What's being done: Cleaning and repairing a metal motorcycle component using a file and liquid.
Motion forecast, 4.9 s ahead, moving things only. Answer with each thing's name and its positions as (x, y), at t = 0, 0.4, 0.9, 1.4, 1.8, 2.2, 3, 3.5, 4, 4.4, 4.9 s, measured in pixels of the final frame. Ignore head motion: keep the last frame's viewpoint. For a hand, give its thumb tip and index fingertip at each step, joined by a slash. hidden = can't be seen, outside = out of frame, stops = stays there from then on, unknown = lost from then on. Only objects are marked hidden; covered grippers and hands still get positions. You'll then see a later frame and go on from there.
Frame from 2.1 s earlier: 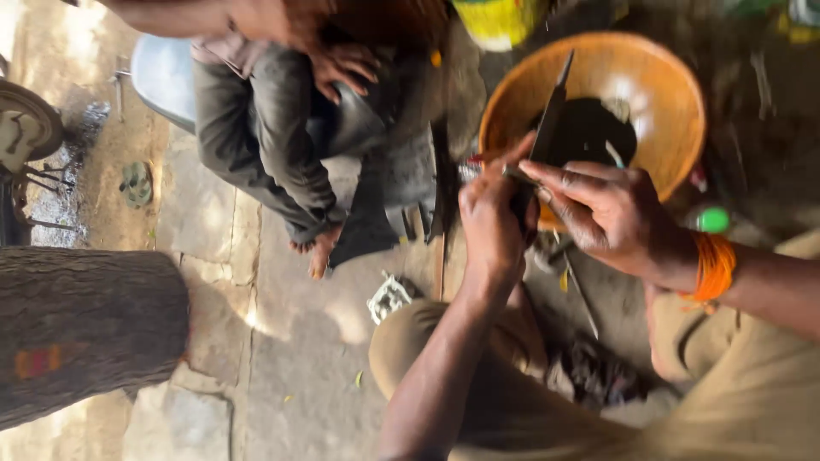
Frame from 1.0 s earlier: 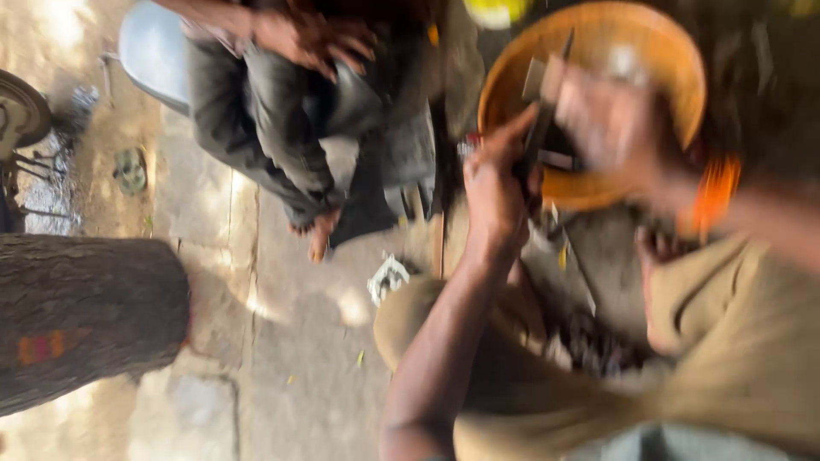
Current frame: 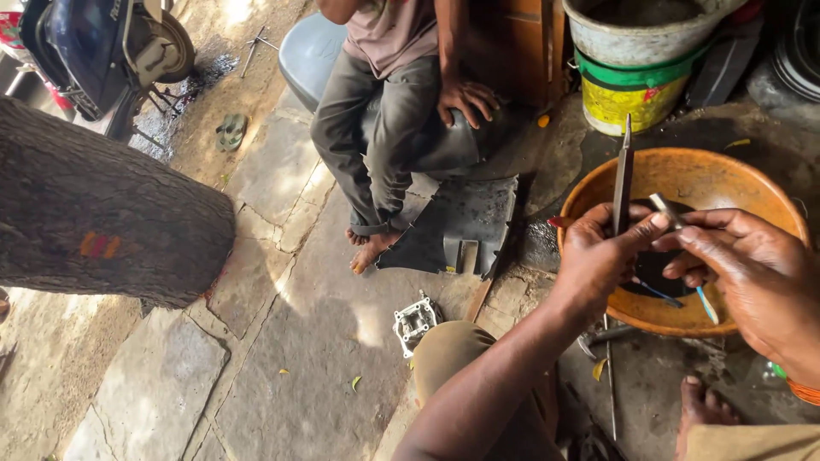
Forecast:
flat steel file: (621, 211) (618, 214) (587, 197) (637, 209) (630, 208) (633, 208) (641, 217) (639, 212) (637, 209) (641, 213) (643, 213)
short cylindrical metal pin: (669, 214) (640, 222) (657, 220) (691, 226) (698, 226) (698, 226) (707, 237) (712, 238) (714, 241) (716, 242) (708, 247)
left hand: (658, 218)/(651, 218) (654, 215)/(654, 231) (621, 199)/(621, 209) (658, 230)/(669, 228) (667, 247)/(666, 232) (666, 250)/(662, 233) (672, 258)/(668, 242) (672, 254)/(667, 236) (671, 249)/(667, 235) (669, 236)/(674, 236) (669, 231)/(655, 258)
right hand: (690, 235)/(679, 223) (676, 239)/(660, 236) (696, 236)/(685, 230) (717, 227)/(706, 211) (709, 230)/(694, 218) (698, 238)/(686, 222) (692, 253)/(693, 231) (713, 251)/(712, 227) (712, 253)/(716, 229) (711, 254)/(715, 228) (705, 259)/(708, 234)

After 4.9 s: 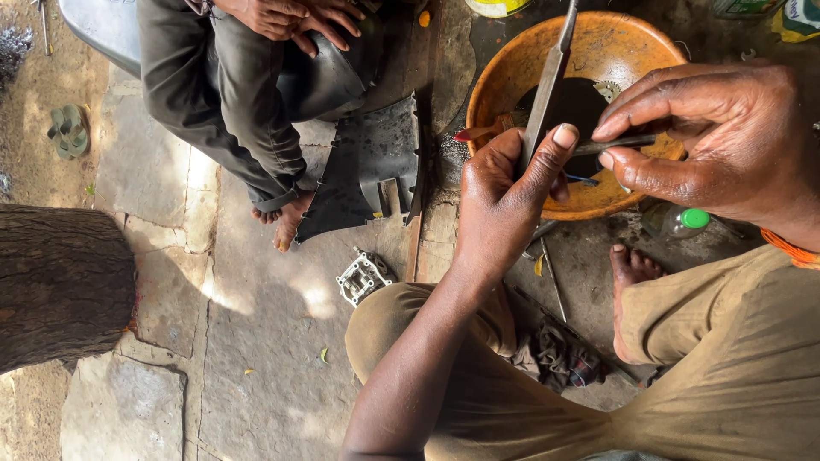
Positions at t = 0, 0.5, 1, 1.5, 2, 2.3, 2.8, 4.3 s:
flat steel file: (537, 120) (541, 116) (531, 118) (544, 123) (550, 121) (554, 120) (535, 117) (562, 125)
short cylindrical metal pin: (612, 143) (608, 152) (602, 155) (618, 136) (627, 131) (615, 140) (610, 144) (590, 133)
left hand: (569, 136)/(561, 169) (563, 130)/(561, 187) (554, 128)/(555, 188) (576, 145)/(575, 165) (580, 150)/(581, 149) (582, 150)/(584, 153) (566, 134)/(579, 155) (586, 161)/(587, 135)
right hand: (612, 158)/(610, 128) (604, 168)/(603, 137) (598, 171)/(598, 140) (605, 153)/(602, 129) (607, 137)/(604, 127) (637, 113)/(608, 122) (643, 118)/(600, 125) (611, 117)/(596, 102)

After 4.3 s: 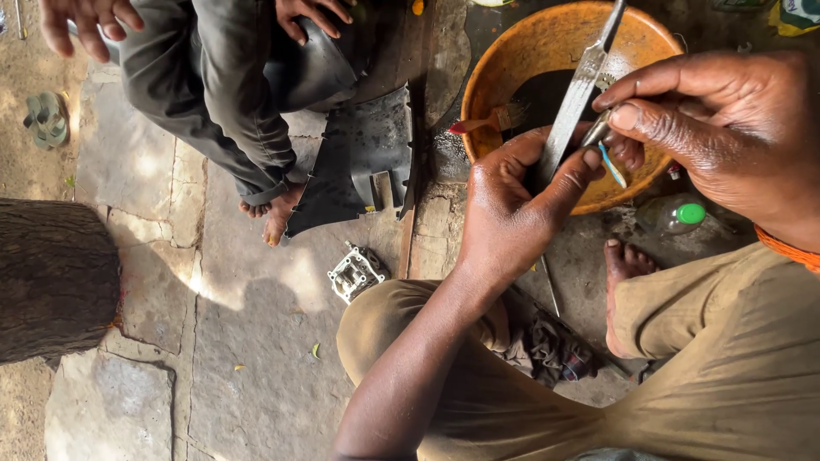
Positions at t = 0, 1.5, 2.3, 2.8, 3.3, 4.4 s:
flat steel file: (566, 122) (567, 115) (560, 118) (533, 112) (548, 122) (559, 139)
short cylindrical metal pin: (597, 131) (599, 142) (600, 130) (605, 110) (602, 105) (567, 124)
left hand: (592, 159)/(592, 132) (596, 168)/(591, 142) (593, 160)/(593, 136) (526, 140)/(563, 116) (544, 132)/(578, 126) (546, 137)/(555, 91)
right hand: (620, 114)/(603, 98) (648, 114)/(629, 101) (624, 136)/(603, 98) (634, 112)/(607, 87) (611, 132)/(590, 63) (581, 149)/(578, 110)

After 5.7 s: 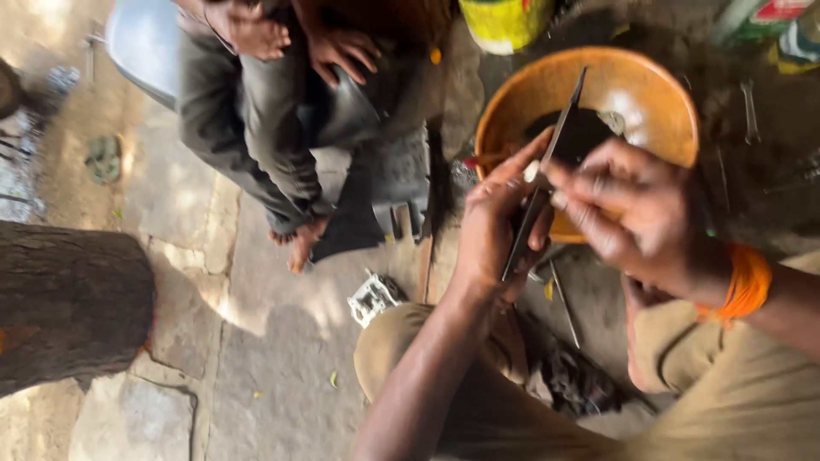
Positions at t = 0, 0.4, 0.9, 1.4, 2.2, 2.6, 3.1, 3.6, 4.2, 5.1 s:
short cylindrical metal pin: (538, 175) (541, 149) (533, 185) (546, 150) (565, 121) (537, 160) (542, 163) (558, 134) (534, 171) (565, 116)
left hand: (524, 164)/(549, 125) (536, 168)/(560, 136) (526, 166)/(553, 134) (531, 168)/(552, 136) (539, 160)/(559, 127) (533, 162)/(556, 127) (535, 169)/(554, 138) (536, 171)/(563, 143) (528, 158)/(556, 124) (532, 158)/(561, 127)
right hand: (580, 132)/(568, 100) (571, 171)/(560, 143) (577, 145)/(564, 118) (573, 170)/(563, 139) (576, 142)/(569, 108) (574, 186)/(561, 152) (588, 159)/(575, 137) (575, 150)/(568, 120) (567, 167)/(551, 142) (582, 137)/(574, 112)

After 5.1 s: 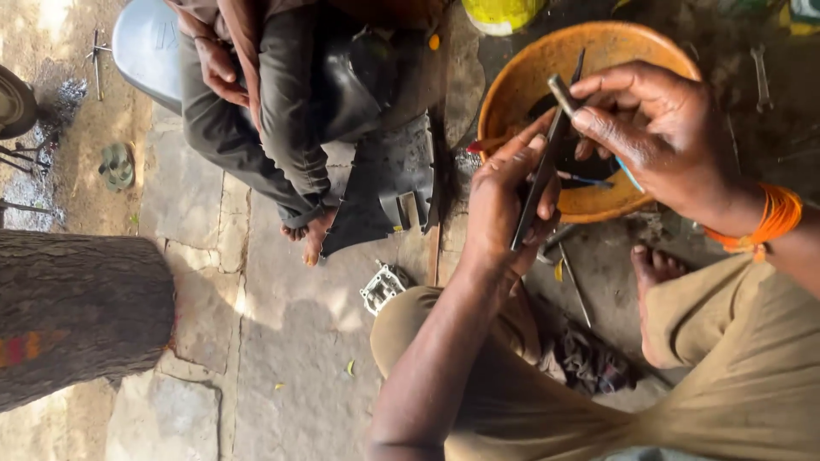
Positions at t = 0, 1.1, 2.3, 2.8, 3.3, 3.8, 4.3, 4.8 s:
short cylindrical metal pin: (565, 99) (554, 110) (564, 116) (552, 122) (547, 128) (540, 146) (526, 126) (569, 108)
right hand: (582, 118)/(574, 94) (573, 130)/(563, 104) (600, 123)/(567, 101) (575, 139)/(557, 106) (570, 146)/(549, 113) (559, 165)/(540, 126) (553, 183)/(527, 148) (585, 129)/(558, 102)

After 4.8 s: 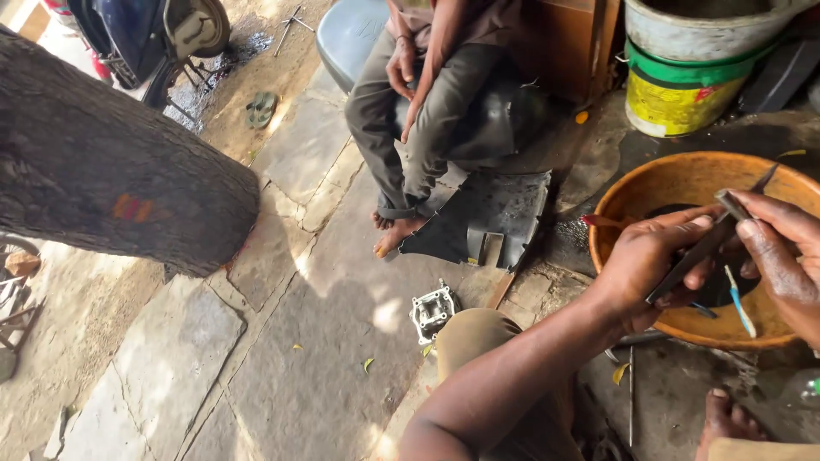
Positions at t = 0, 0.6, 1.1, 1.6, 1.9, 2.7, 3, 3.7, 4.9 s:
short cylindrical metal pin: (735, 207) (740, 219) (739, 232) (749, 237) (776, 225) (753, 222) (745, 214) (745, 215) (717, 248)
left hand: (698, 218)/(734, 216) (714, 230)/(742, 229) (706, 222)/(737, 207) (703, 214)/(729, 216) (711, 211)/(740, 211) (705, 213)/(722, 213) (711, 216)/(727, 216) (714, 221)/(735, 220) (708, 225)/(723, 231)
right hand: (745, 232)/(725, 199) (753, 233)/(739, 209) (740, 253)/(739, 209) (742, 265)/(767, 208) (752, 253)/(777, 190) (780, 220)/(762, 199) (770, 226)/(756, 202) (744, 245)/(758, 191) (731, 258)/(736, 232)

